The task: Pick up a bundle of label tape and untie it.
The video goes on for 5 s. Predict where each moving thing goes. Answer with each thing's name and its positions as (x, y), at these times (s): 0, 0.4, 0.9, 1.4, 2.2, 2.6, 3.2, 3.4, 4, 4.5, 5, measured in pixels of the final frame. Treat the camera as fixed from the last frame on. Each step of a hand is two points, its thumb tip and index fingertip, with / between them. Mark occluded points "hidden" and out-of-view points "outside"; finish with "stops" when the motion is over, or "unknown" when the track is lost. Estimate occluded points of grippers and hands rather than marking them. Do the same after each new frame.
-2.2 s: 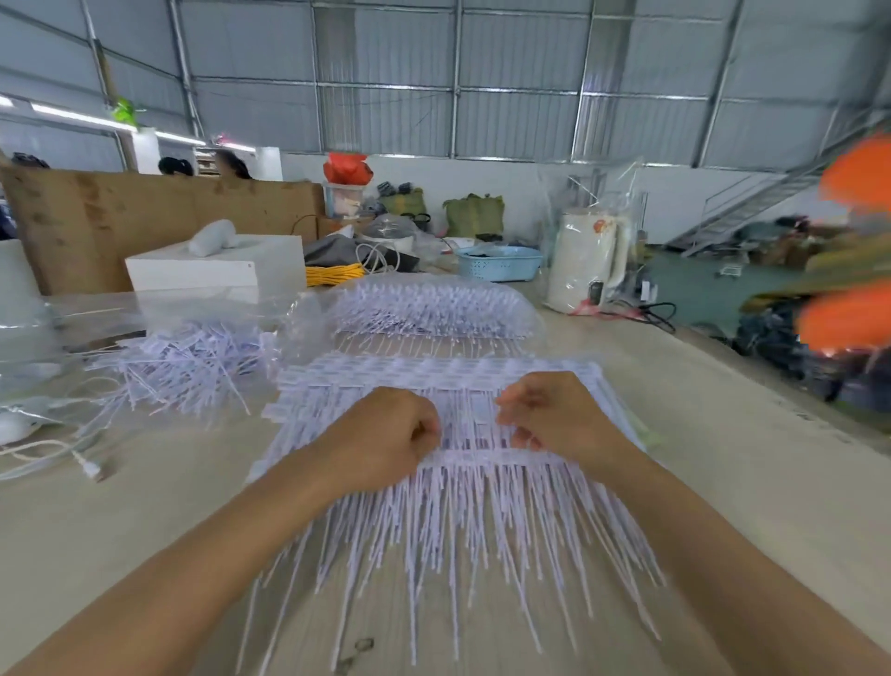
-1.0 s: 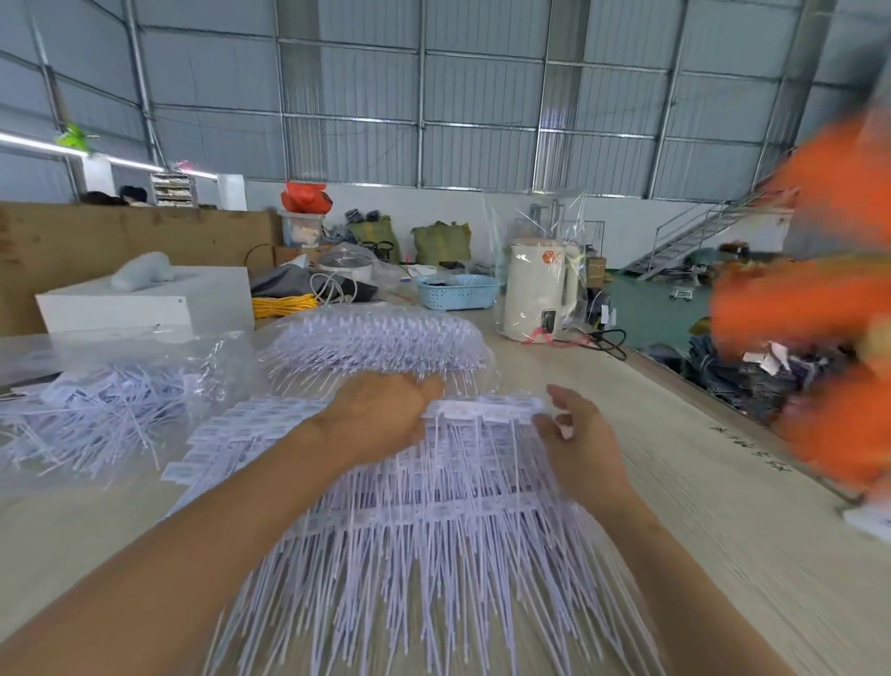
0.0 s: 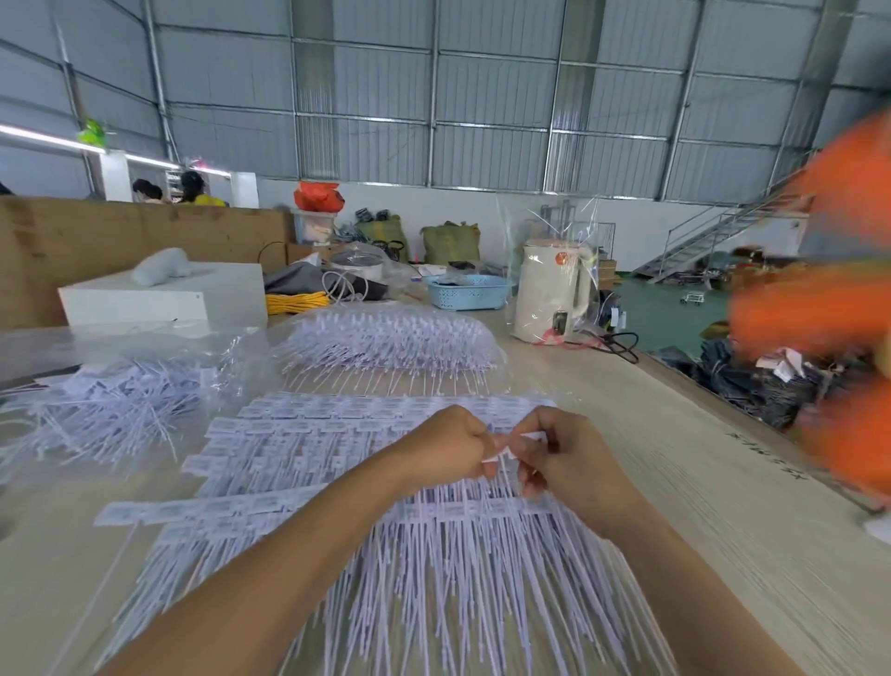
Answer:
white label tape strip with strings: (418, 471) (429, 470) (430, 468) (441, 454) (443, 451) (456, 452) (457, 443) (459, 438) (465, 459) (469, 442) (437, 438)
left hand: (507, 436)/(493, 469) (500, 439)/(487, 456) (485, 468)/(497, 474) (497, 458)/(465, 463) (465, 446)/(469, 470) (472, 468)/(469, 420) (465, 434)/(441, 469) (472, 432)/(436, 450) (456, 481)/(473, 445) (463, 442)/(449, 467) (439, 434)/(418, 454)
right hand: (513, 438)/(512, 447) (520, 429)/(513, 438) (532, 424)/(533, 427) (490, 431)/(487, 432) (584, 380)/(579, 378) (460, 439)/(464, 452) (470, 426)/(466, 429) (476, 423)/(469, 428) (468, 443)/(465, 452) (483, 427)/(474, 433) (545, 412)/(537, 407)

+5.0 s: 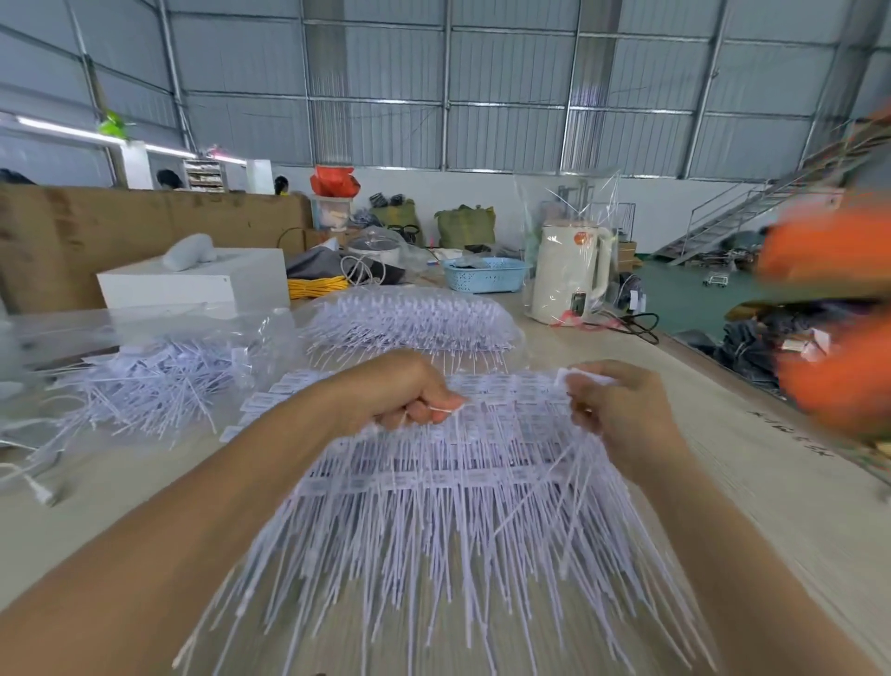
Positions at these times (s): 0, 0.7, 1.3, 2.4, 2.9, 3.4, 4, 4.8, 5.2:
white label tape strip with strings: (459, 410) (502, 412) (497, 407) (509, 390) (494, 380) (591, 277) (424, 352) (371, 342) (334, 332)
left hand: (462, 406)/(443, 423) (507, 436)/(501, 391) (491, 418)/(464, 431) (485, 397)/(469, 404) (479, 371)/(471, 387) (458, 416)/(433, 433) (412, 387)/(443, 418) (345, 395)/(373, 419) (330, 395)/(357, 419)
right hand: (565, 386)/(556, 381) (490, 403)/(490, 411) (487, 402)/(486, 402) (504, 384)/(499, 381) (500, 384)/(496, 389) (575, 273)/(573, 272) (426, 315)/(416, 318) (370, 304)/(352, 287) (314, 316)/(301, 280)

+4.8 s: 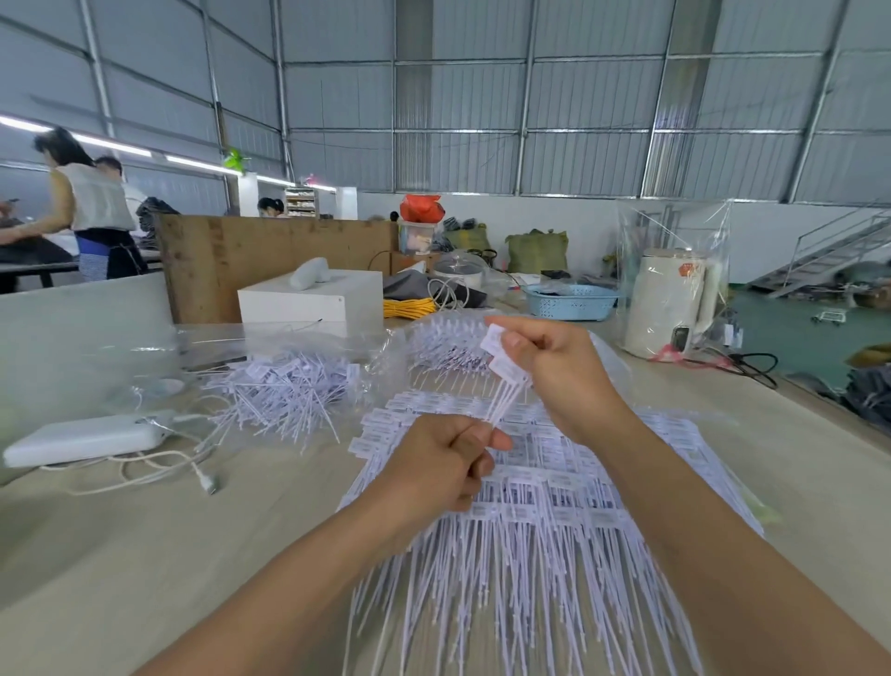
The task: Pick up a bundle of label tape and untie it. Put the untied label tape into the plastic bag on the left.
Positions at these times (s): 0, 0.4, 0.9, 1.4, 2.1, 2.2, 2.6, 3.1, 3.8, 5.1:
white label tape strip with strings: (507, 371) (478, 359) (272, 401) (280, 378) hidden hidden hidden hidden hidden hidden
white label tape strip with strings: (526, 477) (526, 477) (526, 477) (526, 477) (526, 477) (510, 474) (541, 451) (563, 444) (586, 439) (590, 419)
left hand: (482, 421)/(511, 447) (471, 419)/(498, 446) (284, 407)/(295, 427) (274, 389)/(285, 404) (452, 426)/(458, 428) (517, 469)/(511, 452) (561, 456)/(552, 452) (583, 440)/(578, 467) (602, 449)/(617, 418) (608, 420)/(595, 443)
right hand: (504, 334)/(485, 316) (459, 344)/(447, 309) (413, 414)/(414, 395) (335, 431)/(327, 420) (559, 426)/(549, 420) (594, 452)/(581, 451) (581, 459)/(587, 469) (616, 436)/(616, 443) (591, 435)/(597, 440) (635, 408)/(633, 414)

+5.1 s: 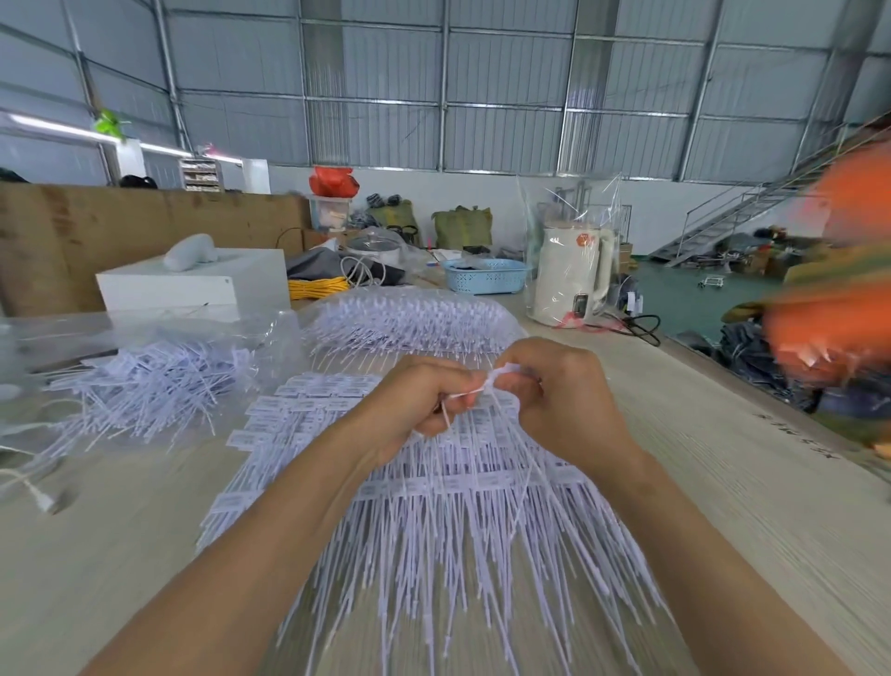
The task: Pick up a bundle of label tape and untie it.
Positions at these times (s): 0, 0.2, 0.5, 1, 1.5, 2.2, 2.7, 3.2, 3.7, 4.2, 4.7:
white label tape strip with strings: (487, 387) (455, 404) (476, 410) (485, 396) (472, 394) (455, 384) (457, 401) (482, 353) (482, 353) (461, 355) (659, 293)
left hand: (487, 387)/(468, 410) (464, 400)/(452, 419) (466, 415)/(476, 430) (468, 398)/(456, 412) (464, 384)/(457, 412) (457, 377)/(438, 390) (439, 418)/(472, 422) (459, 361)/(458, 345) (466, 345)/(470, 336) (454, 340)/(442, 362) (437, 376)/(425, 383)
right hand: (514, 373)/(511, 379) (565, 346)/(567, 364) (484, 387)/(482, 390) (483, 391)/(471, 377) (480, 385)/(475, 388) (517, 345)/(499, 345) (500, 305)/(499, 318) (494, 329)/(490, 341) (486, 347)/(475, 341) (472, 344)/(476, 349) (637, 271)/(634, 268)

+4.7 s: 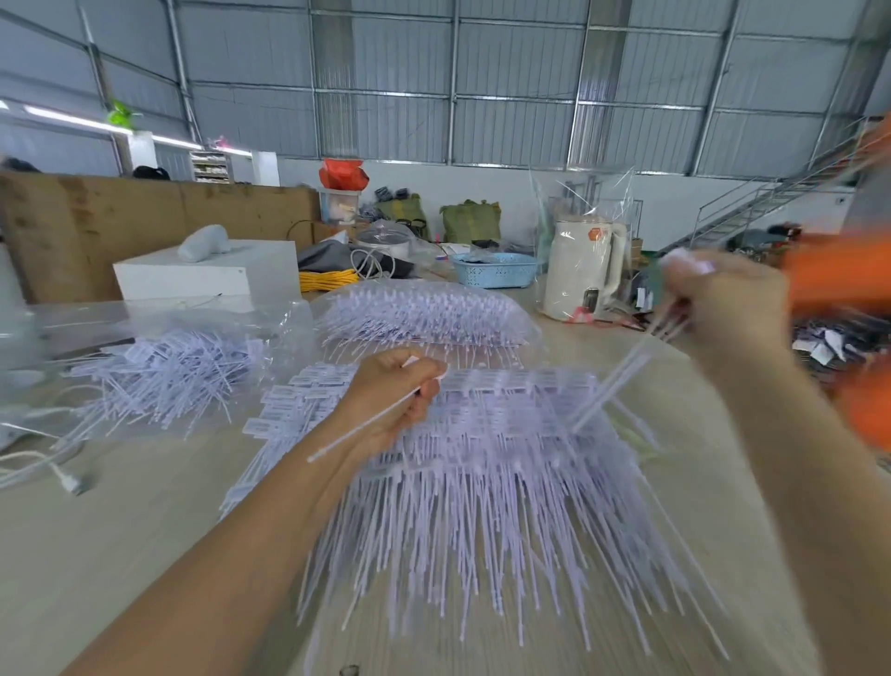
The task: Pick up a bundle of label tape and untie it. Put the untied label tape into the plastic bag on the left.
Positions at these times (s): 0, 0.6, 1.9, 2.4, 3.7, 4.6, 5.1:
white label tape strip with strings: (675, 286) (501, 353) (298, 352) (158, 355) hidden hidden hidden
clear plastic bag of loose labels: (175, 368) (175, 368) (175, 368) (175, 368) (175, 357) (153, 359) (133, 372)
left hand: (450, 366)/(439, 373) (501, 363)/(503, 341) (277, 404)/(294, 432) (162, 373)/(163, 377) (271, 403)/(268, 384) (252, 399)/(263, 395) (245, 453)/(251, 420)
right hand: (653, 264)/(649, 261) (491, 343)/(488, 354) (278, 358)/(283, 340) (224, 419)/(232, 386) (346, 431)/(349, 405) (377, 412)/(375, 411) (233, 374)/(276, 353)

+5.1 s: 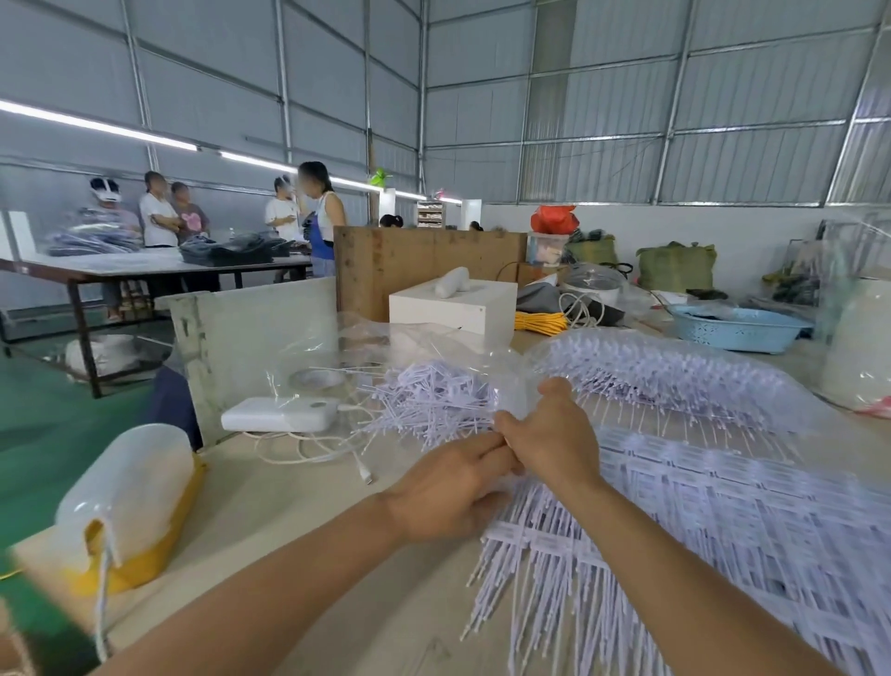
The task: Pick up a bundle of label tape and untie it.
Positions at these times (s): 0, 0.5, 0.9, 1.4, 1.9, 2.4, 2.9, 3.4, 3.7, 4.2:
clear plastic bag of loose labels: (432, 394) (438, 399) (432, 392) (426, 389) (425, 384) (439, 381) (471, 402) stops
white label tape strip with strings: hidden hidden hidden hidden hidden hidden hidden (747, 477) (754, 424) (703, 522)
left hand: (506, 491)/(513, 460) (405, 448)/(374, 453) (397, 377)/(421, 344) (405, 354)/(397, 299) (486, 433)/(485, 389) (458, 415)/(451, 405) (828, 554)/(811, 516) (801, 490)/(776, 464) outside outside
right hand: (499, 411)/(534, 397) (601, 375)/(581, 393) (478, 384)/(494, 376) (445, 470)/(482, 405) (493, 437)/(515, 372) (677, 444)/(665, 433) outside outside outside outside

